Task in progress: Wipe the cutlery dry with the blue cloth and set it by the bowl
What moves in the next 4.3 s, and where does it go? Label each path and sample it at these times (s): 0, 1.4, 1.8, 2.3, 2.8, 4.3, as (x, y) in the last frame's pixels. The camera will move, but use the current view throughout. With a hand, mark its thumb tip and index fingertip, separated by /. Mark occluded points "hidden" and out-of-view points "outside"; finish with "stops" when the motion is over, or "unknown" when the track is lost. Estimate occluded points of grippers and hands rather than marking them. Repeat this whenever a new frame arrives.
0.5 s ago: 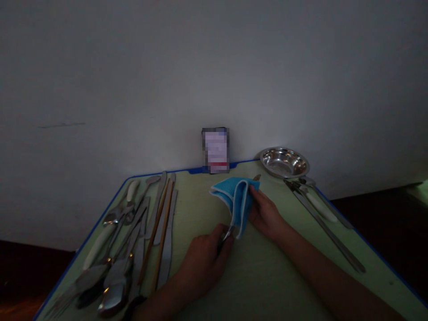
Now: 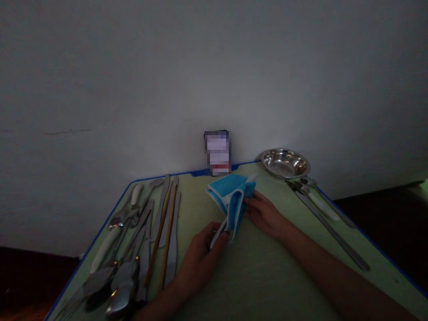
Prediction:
right hand: (244, 198)/(241, 191) (246, 188)/(242, 188) (246, 187)/(242, 186) (244, 190)/(240, 190) (240, 193)/(236, 193) (242, 189)/(239, 190)

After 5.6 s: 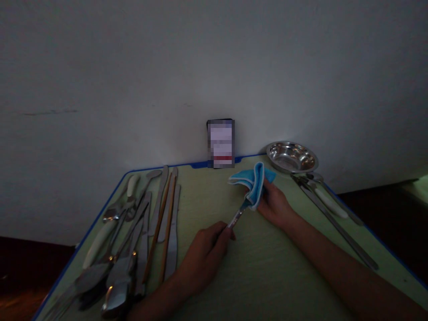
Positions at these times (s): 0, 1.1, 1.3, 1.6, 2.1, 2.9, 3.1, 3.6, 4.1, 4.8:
blue cloth: (254, 182) (235, 200) (235, 198) (243, 192) (250, 186) (244, 190) (233, 204) (267, 177) (246, 193) (248, 243)
pointed steel table knife: (241, 210) (234, 216) (235, 215) (237, 216) (244, 213) (240, 218) (235, 217) (250, 214) (247, 220) (239, 229)
left hand: (231, 229)/(235, 242) (235, 241)/(228, 245) (233, 238)/(228, 249) (233, 241)/(227, 253) (237, 246)/(230, 254) (234, 242)/(228, 247) (233, 243)/(230, 244) (234, 243)/(230, 259) (235, 242)/(230, 252) (215, 216)/(214, 239)
right hand: (260, 175)/(256, 178) (246, 191)/(239, 192) (248, 188)/(240, 190) (255, 180)/(247, 185) (263, 177)/(255, 179) (253, 187)/(248, 193) (243, 194)/(240, 202) (273, 170)/(268, 175) (253, 186)/(250, 194) (244, 237)/(246, 242)

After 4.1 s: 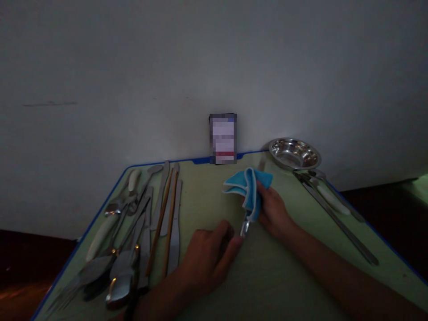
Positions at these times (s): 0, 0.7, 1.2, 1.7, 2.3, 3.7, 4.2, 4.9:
blue cloth: (249, 188) (251, 238) (265, 240) (256, 247) (251, 216) (235, 208) stops
pointed steel table knife: (249, 215) (242, 223) (233, 217) (213, 218) (179, 198) (303, 198) (302, 201) (315, 203)
left hand: (238, 237)/(233, 246) (218, 211)/(217, 233) (201, 203)/(203, 228) (201, 203)/(205, 230) (177, 185)/(176, 218) (250, 228)/(248, 227) (246, 227)/(246, 226) (247, 225)/(248, 222)
right hand: (256, 182)/(252, 190) (247, 232)/(249, 237) (262, 226)/(267, 235) (249, 232)/(255, 243) (255, 199)/(247, 197) (312, 213)/(291, 194) (316, 214)/(300, 200) (325, 217)/(306, 200)

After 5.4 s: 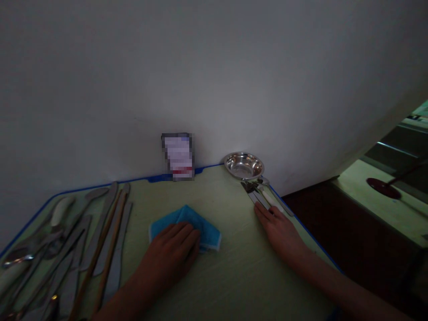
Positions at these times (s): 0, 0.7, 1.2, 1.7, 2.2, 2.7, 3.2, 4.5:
blue cloth: (185, 226) (185, 226) (185, 226) (193, 233) (183, 236) (188, 230) (189, 223) (192, 219)
wooden chopstick: (115, 243) (115, 243) (115, 243) (115, 243) (115, 243) (115, 243) (115, 243) (108, 260)
flat steel butter knife: (120, 248) (120, 248) (120, 248) (120, 248) (120, 248) (120, 248) (120, 248) (111, 268)
left hand: (197, 242)/(200, 239) (197, 242)/(199, 239) (197, 243)/(200, 239) (183, 237)/(185, 228) (124, 244)/(121, 235) (113, 243)/(100, 240) (129, 251)/(125, 237) (129, 252)/(141, 236)
right hand: (269, 220)/(256, 207) (271, 219)/(257, 207) (272, 219)/(257, 207) (217, 216)/(211, 206) (189, 232)/(192, 212) (194, 228)/(196, 207) (195, 229)/(193, 213) (199, 223)/(196, 210)

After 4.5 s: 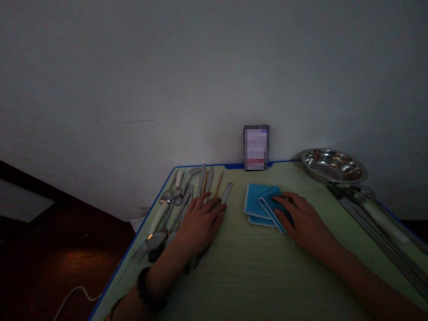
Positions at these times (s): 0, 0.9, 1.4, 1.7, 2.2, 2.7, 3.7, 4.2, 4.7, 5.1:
blue cloth: (266, 206) (265, 205) (266, 206) (285, 205) (254, 163) (232, 172) (234, 171) (234, 171) (236, 170) (273, 153)
wooden chopstick: (209, 215) (209, 214) (208, 220) (206, 200) (247, 173) (241, 169) (243, 185) (242, 185) (242, 184) (260, 182)
flat steel butter knife: (213, 221) (212, 219) (224, 224) stops
left hand: (222, 214)/(228, 206) (214, 210)/(206, 214) (211, 216)/(206, 221) (211, 201)/(209, 207) (253, 169)/(252, 182) (246, 179)/(258, 173) (243, 194)/(255, 182) (241, 196)/(250, 195) (243, 196)/(254, 197) (254, 194)/(254, 206)
right hand: (278, 211)/(272, 199) (275, 216)/(272, 198) (276, 213)/(274, 202) (307, 182)/(297, 184) (262, 145)/(255, 150) (247, 152)/(236, 162) (259, 153)/(247, 154) (260, 153)/(248, 155) (258, 150)/(248, 154) (295, 136)/(280, 139)

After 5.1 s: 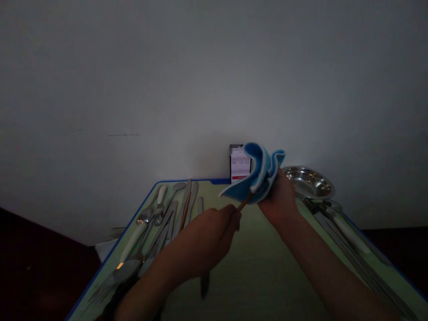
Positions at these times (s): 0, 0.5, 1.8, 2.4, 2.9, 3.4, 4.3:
blue cloth: (256, 174) (248, 181) (217, 198) (232, 185) (226, 187) (215, 193) (227, 194)
wooden chopstick: (243, 203) (242, 211) (229, 202) (234, 201) (233, 199) (229, 204) (234, 205)
left hand: (238, 215)/(238, 228) (228, 232)/(232, 234) (222, 221)/(231, 217) (226, 221)/(227, 221) (225, 221)/(229, 223) (221, 219)/(223, 225) (228, 222)/(225, 228)
right hand: (274, 160)/(261, 162) (265, 168)/(258, 171) (239, 178)/(229, 179) (255, 169)/(244, 169) (250, 169)/(240, 171) (237, 180)/(228, 182) (243, 173)/(235, 177)

